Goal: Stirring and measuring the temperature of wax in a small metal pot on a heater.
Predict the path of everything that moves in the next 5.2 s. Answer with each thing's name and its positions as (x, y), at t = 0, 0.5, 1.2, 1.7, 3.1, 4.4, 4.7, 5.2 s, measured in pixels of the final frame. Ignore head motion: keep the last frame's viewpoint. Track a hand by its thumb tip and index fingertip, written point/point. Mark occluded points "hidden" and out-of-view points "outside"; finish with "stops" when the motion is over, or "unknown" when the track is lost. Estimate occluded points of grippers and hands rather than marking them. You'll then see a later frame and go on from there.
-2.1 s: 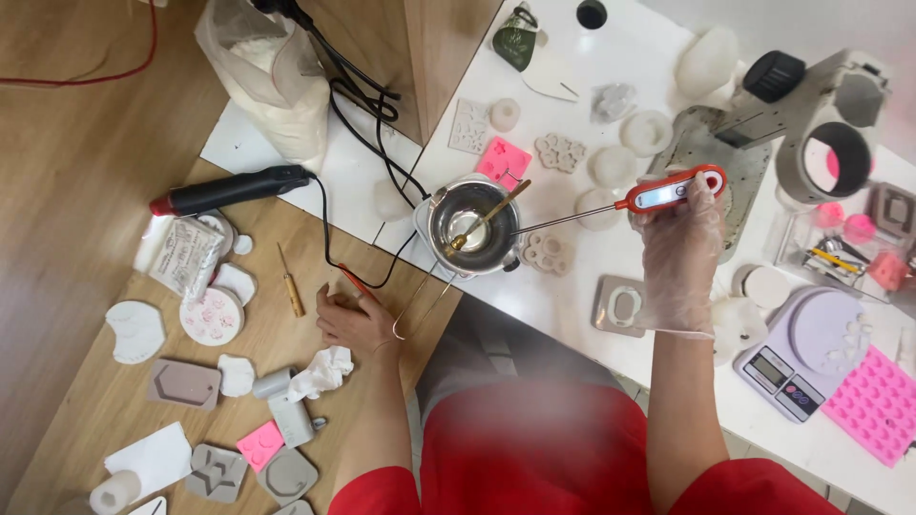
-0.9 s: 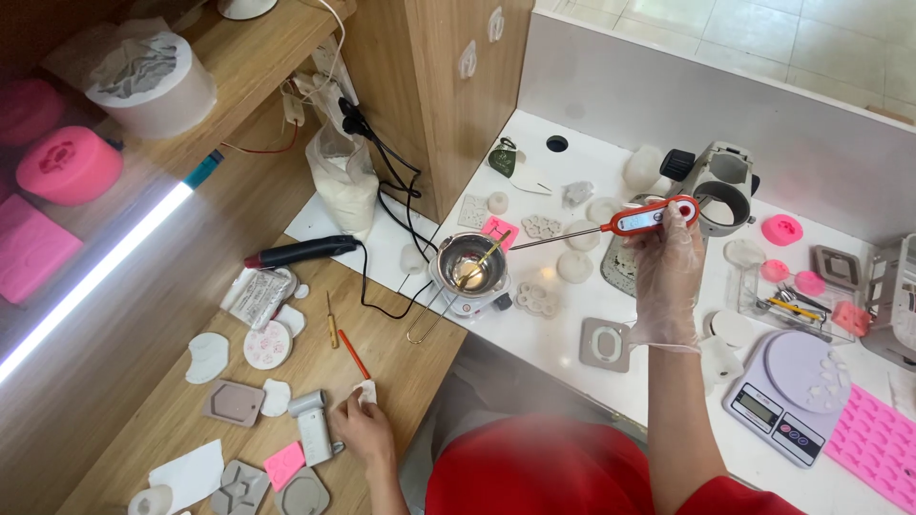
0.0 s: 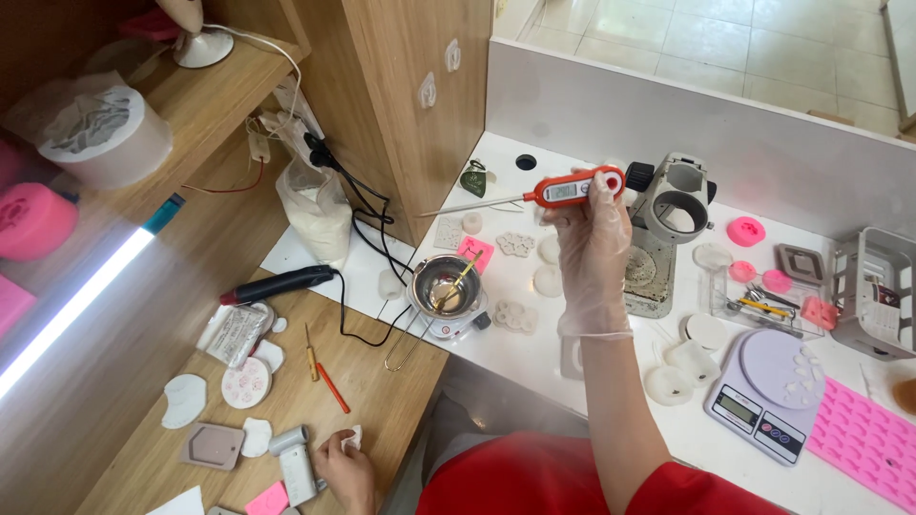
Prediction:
orange digital probe thermometer: (568, 190) (544, 205) (530, 258) (564, 389) (462, 453) (490, 297) (482, 298) (483, 309)
crumpled white tissue: (352, 438) (339, 422) (407, 326) (446, 419) (367, 429) (340, 385) stops
long gold stirring spoon: (459, 280) (459, 280) (459, 280) (459, 280) (459, 280) (437, 317) (431, 311) (434, 303)
left hand: (350, 451)/(353, 435) (343, 435)/(330, 419) (414, 331)/(398, 314) (446, 415)/(448, 398) (377, 435)/(374, 431) (364, 415)/(350, 394) stops
right hand: (602, 182)/(578, 172) (577, 198)/(558, 187) (555, 237)/(542, 235) (577, 405)/(574, 373) (470, 479)/(460, 441) (466, 304)/(472, 299) stops

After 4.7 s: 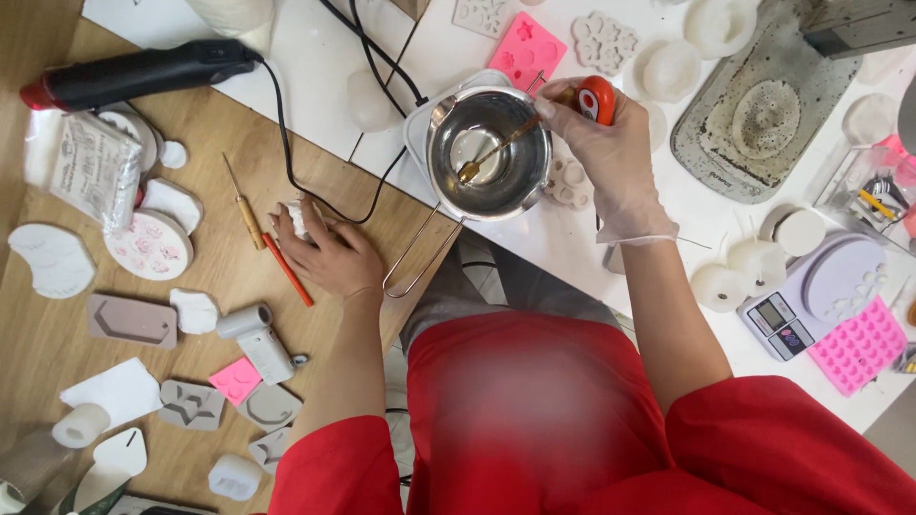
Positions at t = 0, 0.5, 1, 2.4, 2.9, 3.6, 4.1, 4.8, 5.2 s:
orange digital probe thermometer: (594, 102) (599, 139) (545, 162) (588, 145) (593, 152) (594, 145) (590, 142) (580, 150) (597, 137)
long gold stirring spoon: (507, 143) (525, 134) (495, 148) (498, 133) (501, 128) (511, 140) (512, 136) (509, 142) (513, 122)
right hand: (542, 110)/(546, 93) (563, 118)/(568, 114) (510, 141)/(513, 136) (547, 128)/(549, 118) (555, 130)/(557, 122) (561, 120)/(559, 127) (561, 126)/(564, 119) (551, 141)/(552, 130) (563, 116)/(567, 114)

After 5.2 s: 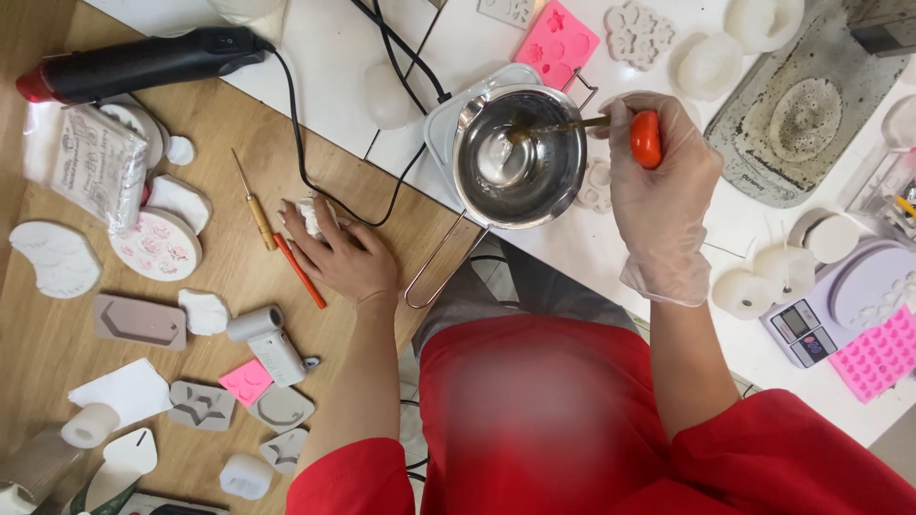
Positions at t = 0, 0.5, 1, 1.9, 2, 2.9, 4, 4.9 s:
orange digital probe thermometer: (646, 139) (652, 137) (646, 142) (664, 152) (677, 152) (641, 162) (638, 174) (648, 174)
long gold stirring spoon: (561, 127) (569, 119) (566, 124) (551, 160) (568, 148) (539, 170) (537, 176) (553, 173)
left hand: (345, 229)/(315, 195) (344, 228)/(314, 194) (345, 230)/(315, 194) (345, 225)/(320, 197) (346, 226)/(319, 198) (344, 225)/(319, 197) (345, 222)/(321, 197) (334, 249)/(297, 238)
right hand: (609, 112)/(613, 110) (616, 107)/(623, 105) (611, 117)/(616, 112) (624, 127)/(615, 139) (633, 115)/(622, 130) (602, 138)/(590, 149) (598, 152)/(586, 162) (608, 150)/(598, 155)

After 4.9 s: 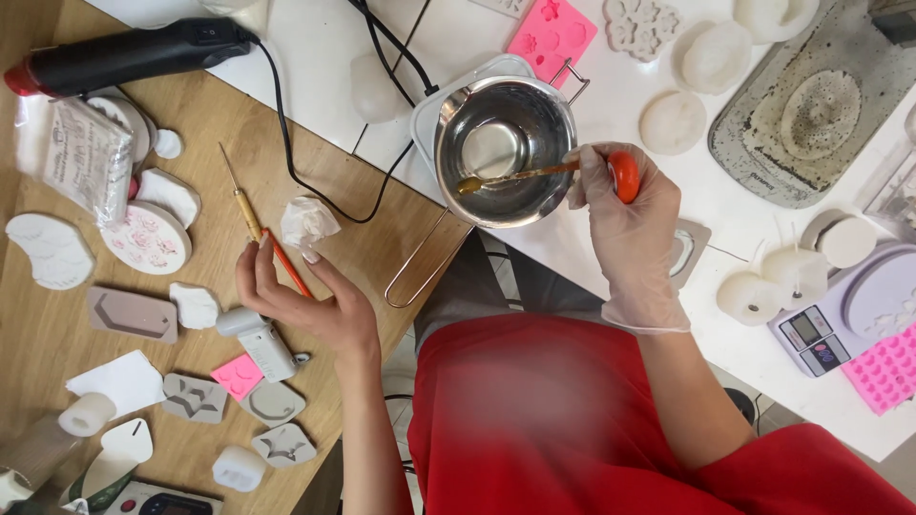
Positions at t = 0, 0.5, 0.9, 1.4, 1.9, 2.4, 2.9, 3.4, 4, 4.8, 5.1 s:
orange digital probe thermometer: (624, 176) (646, 164) (619, 176) (663, 162) (669, 168) (675, 169) (756, 181) (693, 203) (694, 221) (640, 183) (635, 176)
long gold stirring spoon: (527, 173) (533, 161) (523, 173) (543, 149) (558, 150) (571, 142) (607, 133) (581, 144) (589, 156) (538, 160) (533, 159)
small steel pot with wire handle: (505, 152) (505, 152) (505, 152) (505, 152) (505, 152) (505, 152) (505, 152) (505, 152) (493, 177) (506, 159) (512, 157)
left hand: (308, 247)/(268, 237) (300, 246)/(258, 233) (309, 241)/(269, 228) (308, 238)/(267, 226) (315, 243)/(271, 218) (319, 241)/(273, 217) (327, 249)/(285, 219) (346, 233)/(351, 203) (426, 251)/(448, 291) (435, 240)/(456, 282) (441, 236)/(460, 282)
right hand: (583, 150)/(572, 156) (605, 133)/(592, 144) (578, 150)/(571, 159) (620, 127)/(617, 134) (646, 131)/(628, 136) (660, 129)/(643, 131) (714, 139)/(718, 137) (654, 161)/(662, 164) (654, 174)/(667, 174) (601, 158)/(604, 155) (593, 153)/(593, 149)

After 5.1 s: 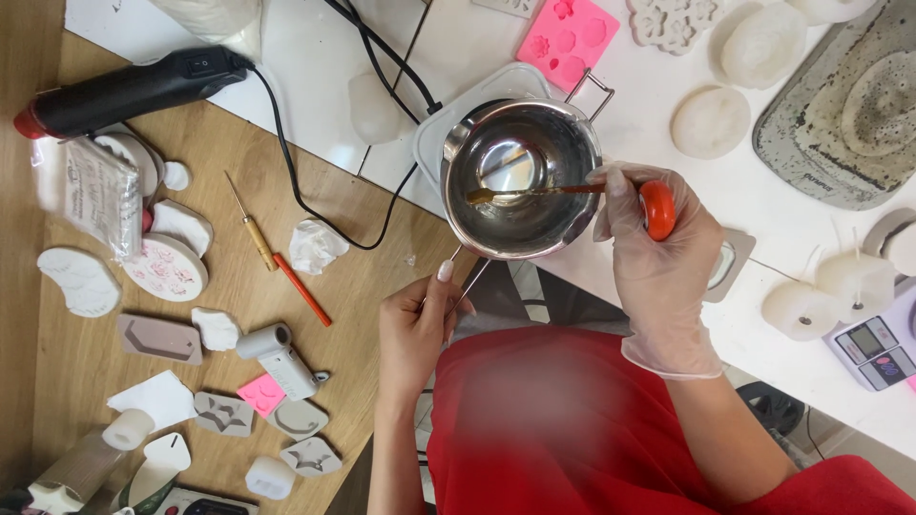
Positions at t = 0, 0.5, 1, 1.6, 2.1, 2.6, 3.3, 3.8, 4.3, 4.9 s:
orange digital probe thermometer: (657, 209) (656, 203) (671, 200) (716, 196) (679, 198) (677, 192) (679, 198) (677, 194) (692, 194) (705, 206)
long gold stirring spoon: (540, 190) (535, 197) (546, 196) (578, 174) (566, 157) (564, 152) (583, 160) (581, 158) (591, 158) (593, 182)
small steel pot with wire handle: (521, 179) (521, 174) (523, 173) (520, 169) (504, 158) (493, 157) stops
left hand: (446, 269)/(468, 314) (442, 263)/(465, 311) (442, 261)/(465, 307) (444, 259)/(461, 293) (434, 257)/(450, 294) (440, 259)/(432, 250) (431, 178)/(458, 186) (447, 166)/(471, 162) (441, 178)/(439, 179) outside/(523, 502)
right hand: (607, 184)/(609, 177) (605, 178)/(604, 178) (622, 178)/(624, 172) (670, 164)/(670, 159) (636, 163)/(639, 157) (637, 161)/(636, 153) (647, 156)/(643, 162) (646, 154)/(643, 164) (652, 165)/(653, 158) (664, 184)/(659, 168)

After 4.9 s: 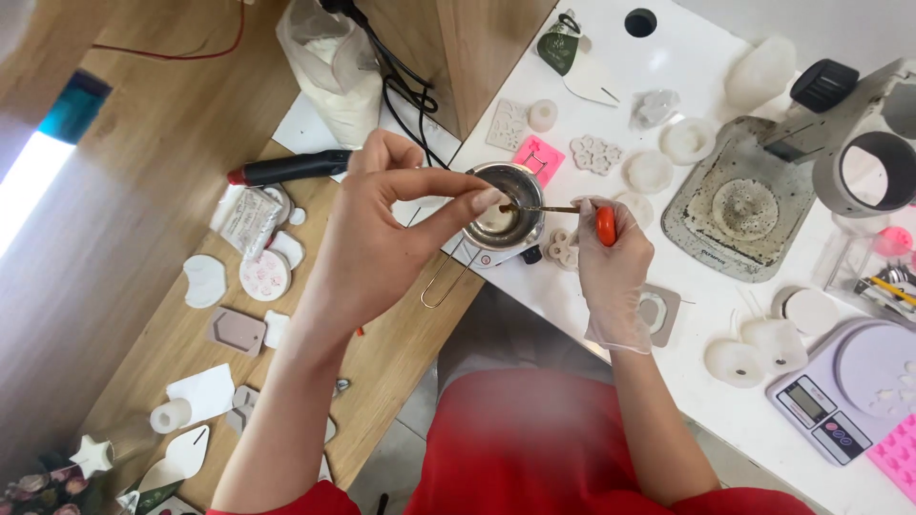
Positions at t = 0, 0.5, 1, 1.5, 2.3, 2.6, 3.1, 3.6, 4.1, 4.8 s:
orange digital probe thermometer: (605, 225) (611, 239) (598, 240) (578, 229) (545, 196) (554, 176) (597, 158) (643, 218) (612, 200) (569, 193)
long gold stirring spoon: (544, 209) (556, 230) (529, 239) (500, 235) (488, 204) (500, 191) stops
left hand: (488, 202)/(484, 194) (532, 381)/(547, 341) (432, 396)/(439, 380) (359, 314)/(357, 308) (368, 262)/(347, 235) (368, 260)/(360, 258) (368, 265)/(344, 256) (413, 281)/(402, 274) (414, 282)/(406, 273) (411, 293)/(406, 261)
right hand: (580, 209)/(579, 205) (585, 224)/(585, 219) (574, 228)/(571, 222) (555, 209)/(550, 212) (526, 189)/(534, 186) (539, 167)/(549, 165) (567, 154)/(568, 136) (694, 184)/(629, 184) (653, 179)/(615, 188) (588, 168)/(568, 189)

